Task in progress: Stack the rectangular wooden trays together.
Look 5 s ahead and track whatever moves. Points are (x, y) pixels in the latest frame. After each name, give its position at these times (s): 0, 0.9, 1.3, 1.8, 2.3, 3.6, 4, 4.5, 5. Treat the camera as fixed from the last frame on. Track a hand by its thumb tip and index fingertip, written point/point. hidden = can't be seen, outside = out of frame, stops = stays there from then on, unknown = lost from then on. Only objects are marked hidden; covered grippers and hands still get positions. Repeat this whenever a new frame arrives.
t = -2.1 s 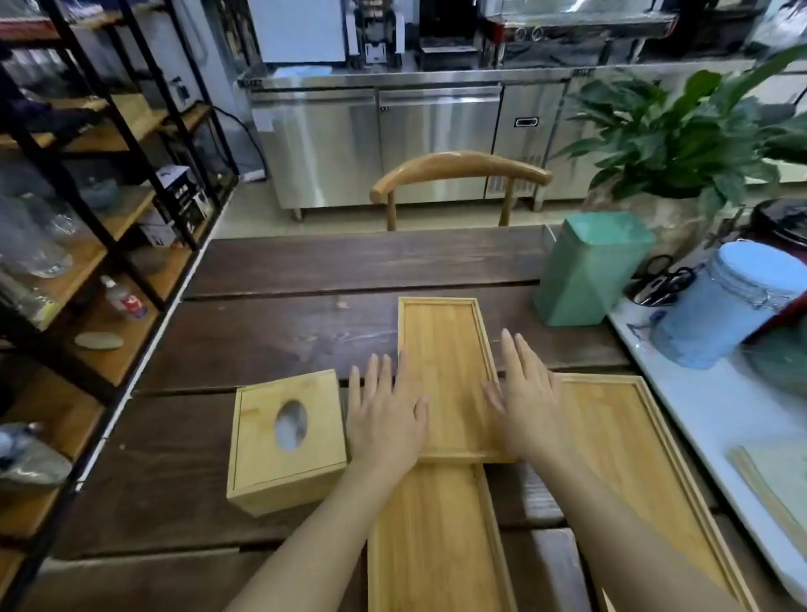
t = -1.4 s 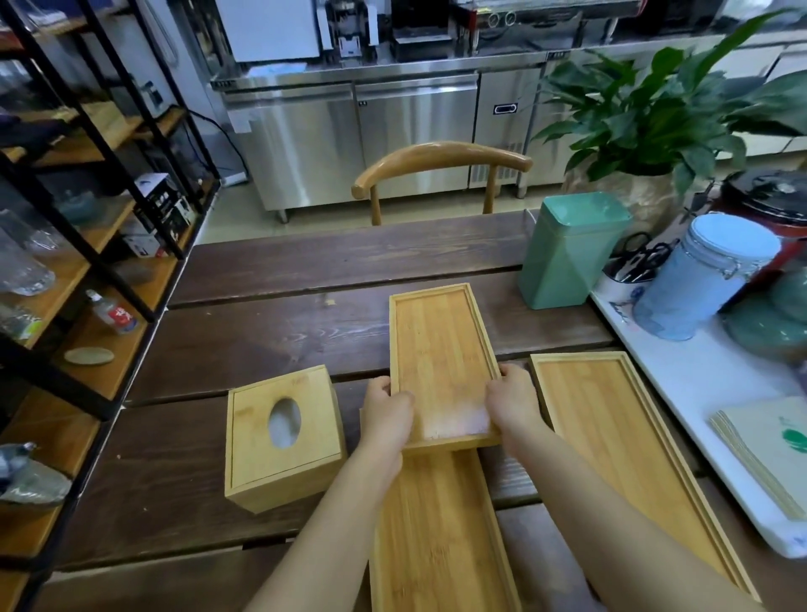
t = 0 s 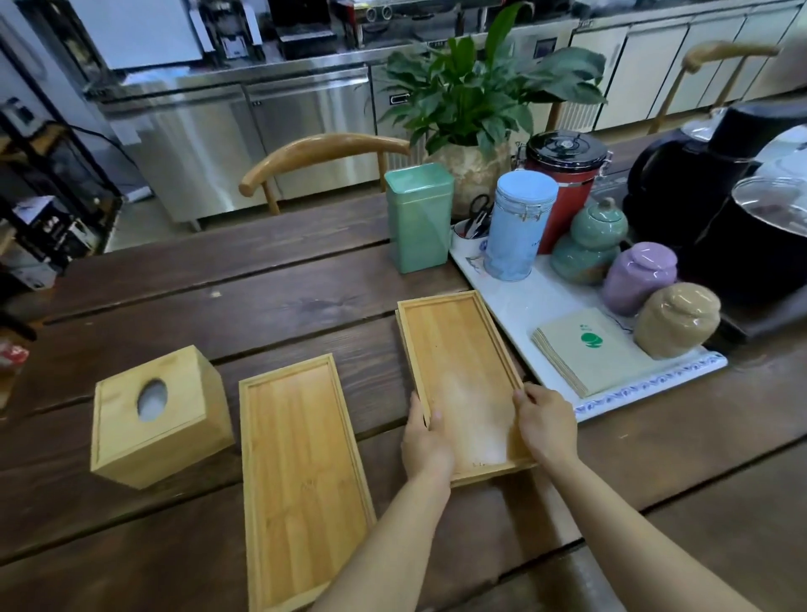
rectangular wooden tray: (303, 477) (309, 472) (318, 475) (326, 457) (456, 370) (469, 378) stops
left hand: (429, 406)/(412, 387) (275, 470)/(231, 462) (257, 474)/(232, 462) (283, 462)/(281, 449) (409, 373)/(399, 345) (450, 394)/(409, 370) (426, 329)/(411, 322) (420, 316)/(402, 314) (435, 380)/(415, 367)
right hand: (523, 389)/(526, 413) (324, 460)/(335, 406) (337, 433)/(362, 407) (358, 407)/(358, 407) (489, 339)/(484, 355) (503, 353)/(508, 375) (481, 317)/(477, 336) (476, 307)/(471, 315) (511, 357)/(496, 364)

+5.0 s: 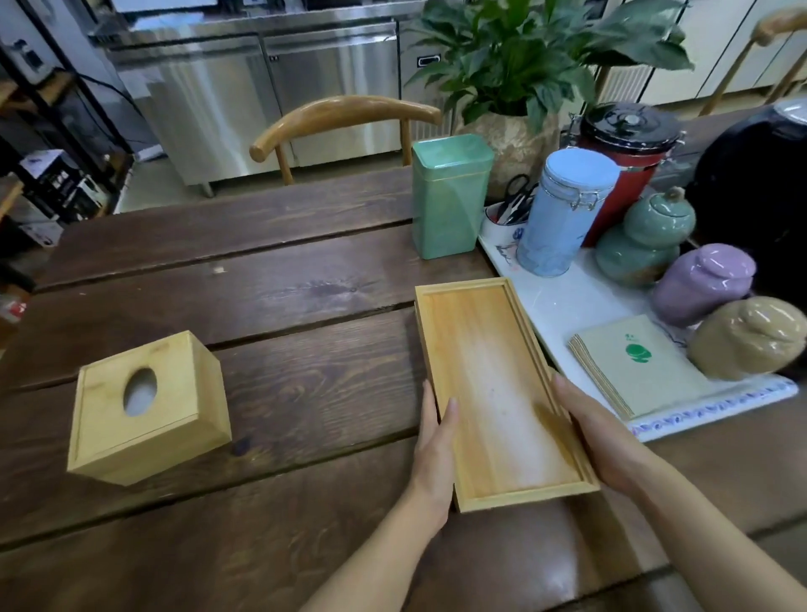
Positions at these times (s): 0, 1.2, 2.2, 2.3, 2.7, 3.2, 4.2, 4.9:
rectangular wooden tray: (497, 387) (495, 385) (491, 379) (490, 374) (491, 345) (488, 349) (498, 344) (510, 331)
rectangular wooden tray: hidden hidden hidden hidden (483, 359) (479, 366) (492, 361) (517, 347)
left hand: (459, 393)/(435, 371) (492, 533)/(444, 435) (475, 508)/(443, 437) (476, 497)/(445, 425) (465, 461)/(452, 393) (464, 342)/(439, 328) (463, 354)/(440, 328) (178, 361)/(181, 345)
right hand: (551, 373)/(526, 374) (565, 523)/(558, 425) (573, 493)/(557, 447) (571, 476)/(563, 445) (598, 427)/(594, 423) (561, 385)/(556, 370) (575, 377)/(574, 363) (348, 335)/(350, 321)

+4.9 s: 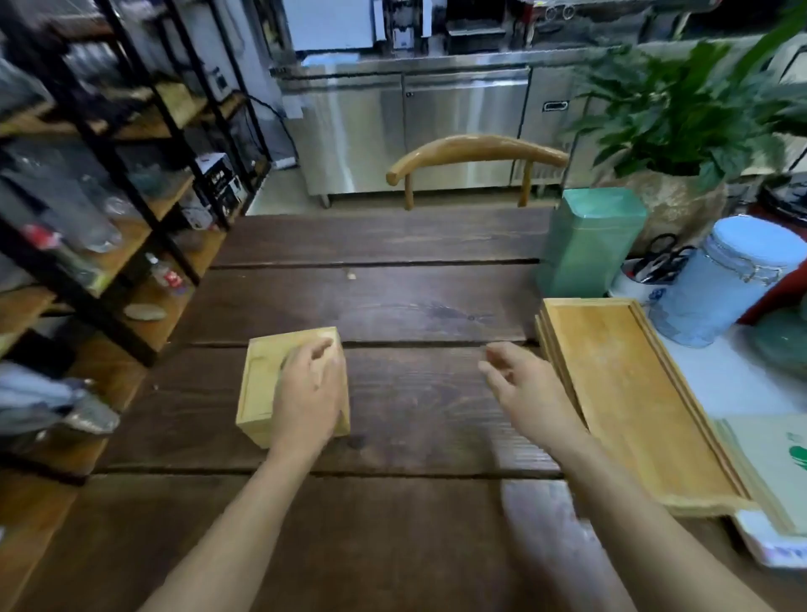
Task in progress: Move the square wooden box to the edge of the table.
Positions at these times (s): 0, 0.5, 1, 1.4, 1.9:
square wooden tissue box: (290, 385) (294, 385) (185, 462) outside outside
left hand: (333, 354)/(333, 340) (273, 381)/(274, 375) (161, 471)/(162, 448) outside outside
right hand: (479, 362)/(480, 349) (290, 370)/(316, 354) (173, 456)/(205, 409) outside outside

